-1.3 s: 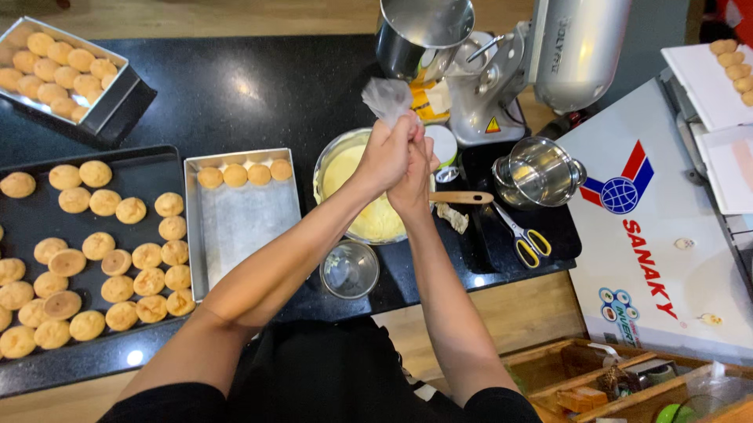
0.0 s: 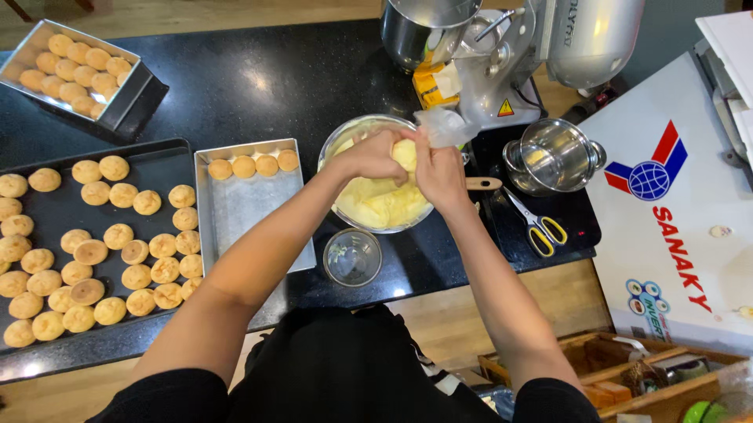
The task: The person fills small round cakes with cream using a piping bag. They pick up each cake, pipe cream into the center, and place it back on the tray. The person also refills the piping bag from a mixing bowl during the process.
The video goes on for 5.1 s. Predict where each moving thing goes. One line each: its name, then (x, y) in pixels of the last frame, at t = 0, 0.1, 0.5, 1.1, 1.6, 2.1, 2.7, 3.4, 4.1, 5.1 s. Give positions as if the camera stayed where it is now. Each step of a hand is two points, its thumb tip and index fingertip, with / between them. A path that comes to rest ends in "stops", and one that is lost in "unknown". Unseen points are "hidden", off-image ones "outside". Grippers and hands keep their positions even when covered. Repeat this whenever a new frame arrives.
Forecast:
cream-filled plastic piping bag: (407, 153) (408, 157) (440, 166) (433, 184) (442, 191) (435, 206) (415, 241) (414, 224) (465, 259) (445, 243)
left hand: (404, 182)/(410, 142) (403, 183)/(418, 148) (423, 204)/(422, 144) (416, 196)/(456, 167) (360, 142)/(354, 130) (323, 247)/(309, 230) (322, 287)/(303, 237) (312, 278)/(297, 247) (308, 263)/(300, 244) (291, 264)/(285, 250)
right hand: (422, 130)/(404, 133) (420, 133)/(399, 132) (487, 141)/(448, 146) (466, 146)/(429, 157) (500, 187)/(479, 190) (474, 230)/(466, 217) (470, 267)/(433, 265) (465, 247)/(424, 241) (513, 282)/(499, 274) (475, 262)/(463, 244)

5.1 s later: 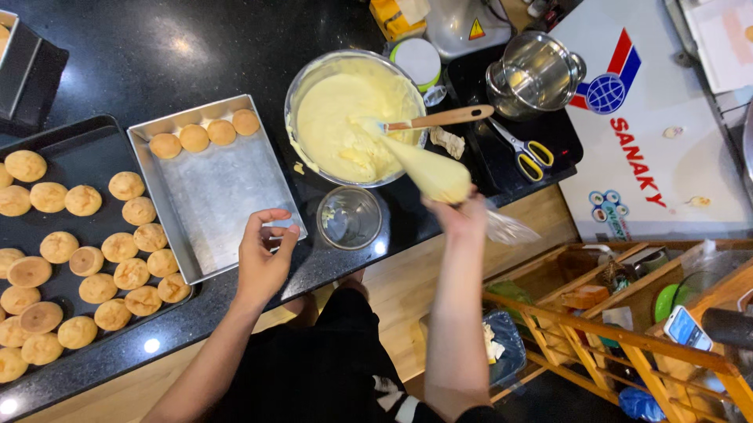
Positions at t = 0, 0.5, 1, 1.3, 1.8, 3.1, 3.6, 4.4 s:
cream-filled plastic piping bag: (438, 176) (461, 203) (484, 171) (508, 115) (541, 89) (462, 141) (449, 114) (445, 71)
crumpled paper tissue: (447, 142) (447, 142) (447, 142) (453, 141) (463, 138) hidden (404, 92) hidden
left hand: (295, 229)/(284, 216) (305, 219)/(293, 206) (402, 231)/(398, 220) (476, 201)/(461, 185) (469, 132)/(460, 147) (415, 149)/(409, 130) (410, 137)/(412, 98) (400, 70)/(411, 53)
right hand: (470, 188)/(457, 173) (501, 217)/(478, 204) (540, 170)/(524, 179) (572, 111)/(557, 121) (609, 71)/(597, 84) (548, 180)/(477, 182) (536, 115)/(473, 132) (525, 24)/(474, 68)

